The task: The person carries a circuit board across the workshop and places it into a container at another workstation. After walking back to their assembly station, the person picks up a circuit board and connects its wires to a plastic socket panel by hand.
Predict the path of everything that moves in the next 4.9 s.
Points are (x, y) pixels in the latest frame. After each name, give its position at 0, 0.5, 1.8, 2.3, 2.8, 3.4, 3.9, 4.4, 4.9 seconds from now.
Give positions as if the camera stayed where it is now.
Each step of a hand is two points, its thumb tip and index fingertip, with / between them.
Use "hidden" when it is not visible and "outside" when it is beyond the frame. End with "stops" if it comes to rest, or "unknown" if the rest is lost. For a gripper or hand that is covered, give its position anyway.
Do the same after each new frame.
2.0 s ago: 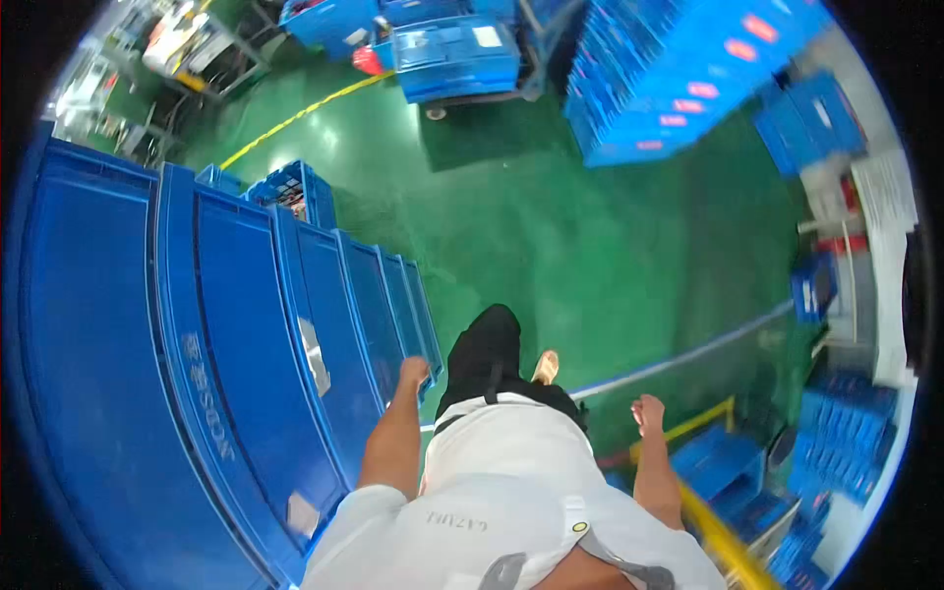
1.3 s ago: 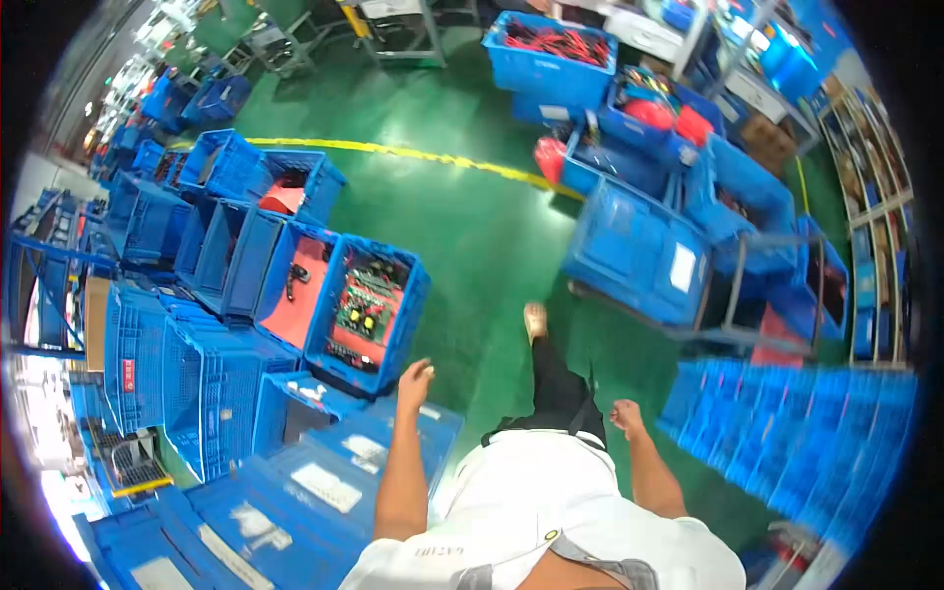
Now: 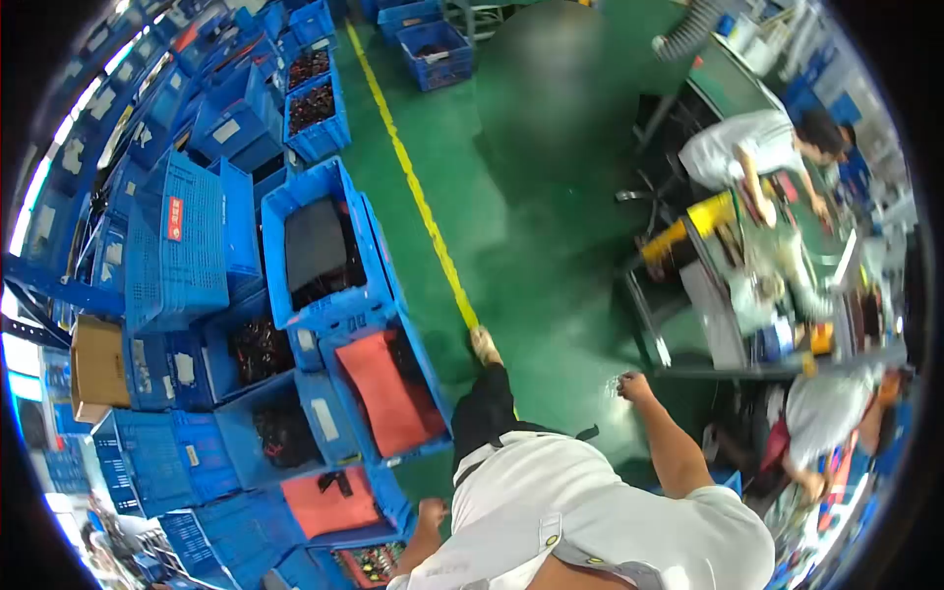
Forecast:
left hand: (445, 504)/(443, 502) (365, 157)/(366, 160) (315, 26)/(315, 28) outside outside outside outside outside outside
right hand: (618, 378)/(615, 381) (516, 189)/(518, 197) outside (391, 3)/(390, 5) outside outside outside outside outside

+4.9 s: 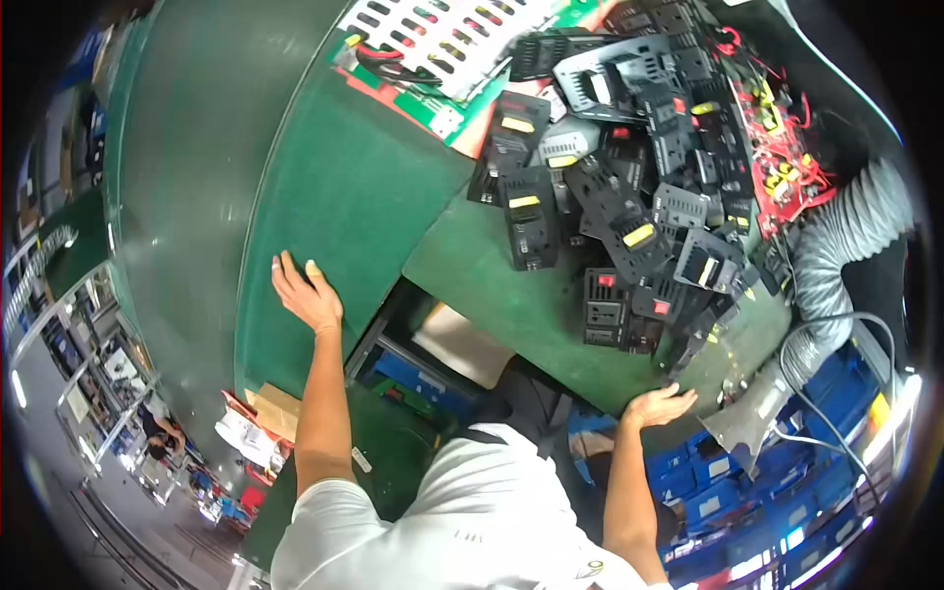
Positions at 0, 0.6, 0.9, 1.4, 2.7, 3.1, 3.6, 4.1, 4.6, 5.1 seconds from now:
red circuit board with wires: hidden outside outside outside outside outside outside outside (308, 272) (299, 266)
left hand: (310, 259)/(285, 250) (312, 266)/(287, 256) (310, 267)/(284, 257) (314, 264)/(288, 255) (298, 271)/(273, 261) (269, 63)/(257, 52) outside (205, 48)/(203, 29) (256, 328)/(259, 313) (356, 406)/(359, 403)
right hand: (677, 383)/(694, 390) (678, 391)/(695, 394) (676, 394)/(695, 396) (674, 387)/(691, 391) (548, 375)/(544, 365) (390, 184)/(389, 148) (397, 188)/(398, 149) (396, 185)/(395, 148) (401, 195)/(392, 163) (380, 196)/(370, 169)

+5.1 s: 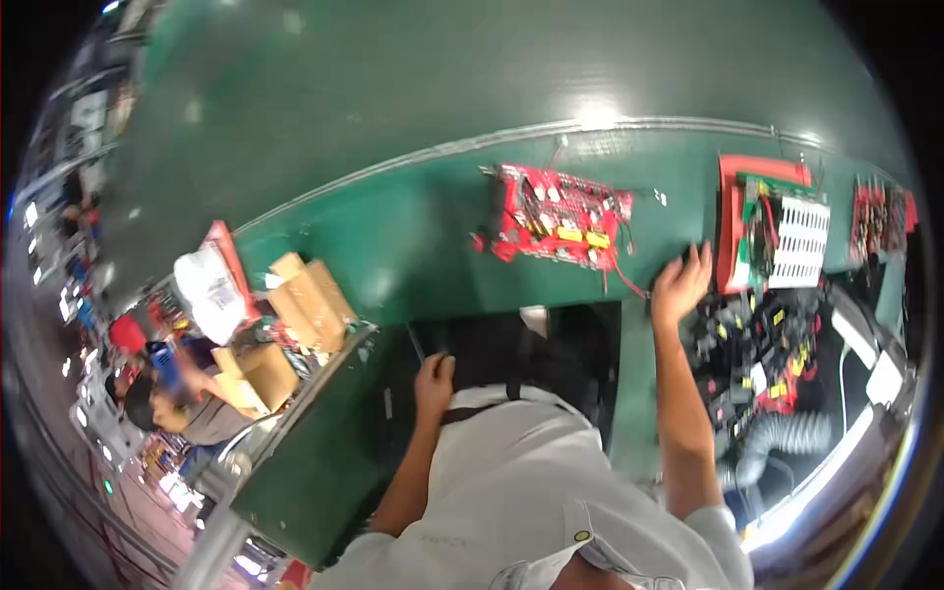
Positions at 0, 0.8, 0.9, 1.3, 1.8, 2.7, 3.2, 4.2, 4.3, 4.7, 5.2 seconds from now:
black plastic socket panel: (705, 333) (705, 333) (705, 333) (705, 333) (705, 333) (705, 333) (713, 334) (680, 243) (676, 242) (676, 239) (676, 273)
left hand: (447, 358)/(444, 354) (457, 367)/(459, 368) (451, 360)/(451, 362) (446, 332)/(445, 331) (543, 353)/(555, 339) (593, 260)/(609, 246) (595, 321)/(614, 313) (636, 220)/(651, 192) (644, 253)/(665, 226) unknown
right hand: (681, 260)/(696, 245) (681, 258)/(692, 242) (681, 259)/(693, 244) (677, 267)/(695, 260) (678, 272)/(693, 267) (626, 446)/(636, 443) (695, 340)/(723, 348) (682, 255)/(696, 224) (675, 251)/(701, 220) (668, 247)/(704, 223) (628, 525)/(659, 528)

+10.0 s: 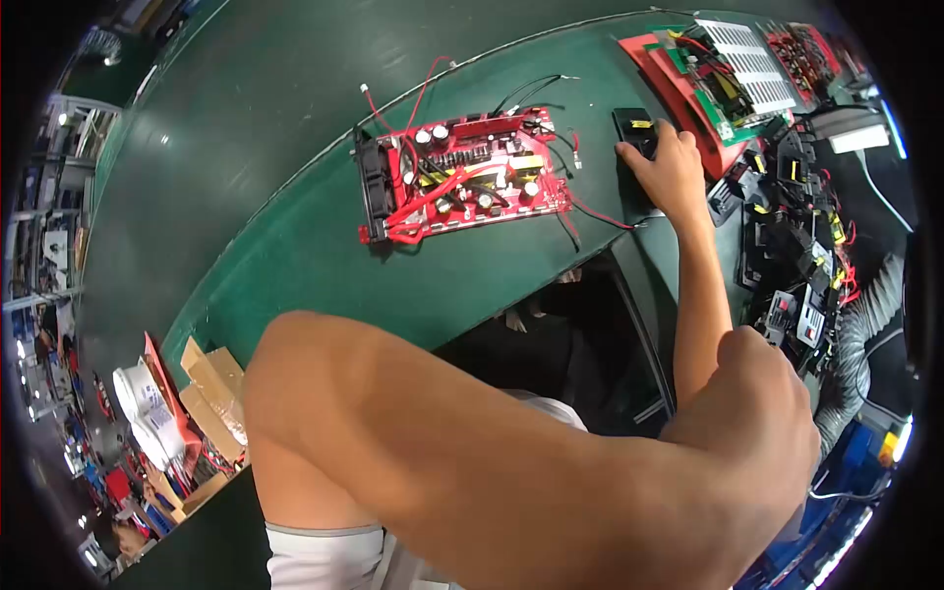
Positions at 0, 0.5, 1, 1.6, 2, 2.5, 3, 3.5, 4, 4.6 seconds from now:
black plastic socket panel: (639, 152) (636, 144) (633, 133) (636, 131) (648, 140) (650, 154) (639, 141) (641, 124) stops
left hand: (673, 478)/(715, 427) (735, 491)/(748, 452) (728, 489)/(751, 459) (727, 483)/(760, 450) (694, 353)/(730, 307) (559, 111)/(546, 103) (570, 99)/(578, 65) (741, 303)/(738, 272) (675, 156)/(686, 130) (772, 508)/(778, 490)
right hand: (625, 148)/(660, 129) (627, 140)/(657, 106) (623, 138)/(655, 107) (624, 136)/(657, 106) (632, 126)/(664, 117) (648, 118)/(638, 112) (647, 109)/(637, 108) (654, 114)/(647, 96) (660, 117)/(662, 86) (655, 115)/(650, 87)

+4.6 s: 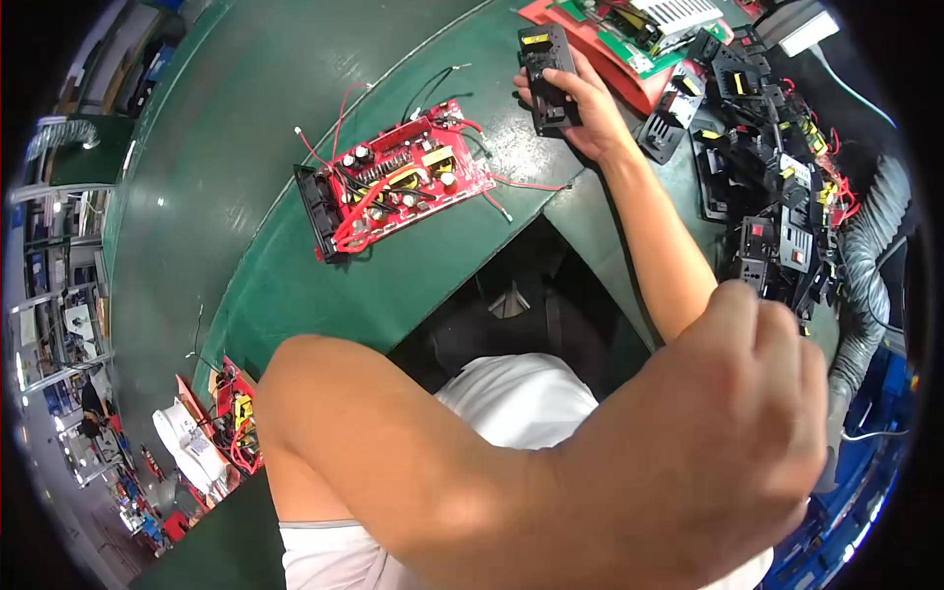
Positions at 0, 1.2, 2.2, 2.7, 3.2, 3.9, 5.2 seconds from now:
black plastic socket panel: (549, 80) (546, 78) (516, 59) (506, 60) (501, 57) stops
left hand: (696, 480)/(697, 456) (683, 432)/(690, 397) (461, 68)/(462, 58) (460, 66)/(470, 52) (461, 65)/(463, 60) (423, 99)/(427, 75) (428, 41)/(439, 43)
right hand: (548, 72)/(544, 47) (545, 75)/(545, 44) (513, 60)/(511, 29) (501, 66)/(501, 34) (490, 73)/(491, 40) stops

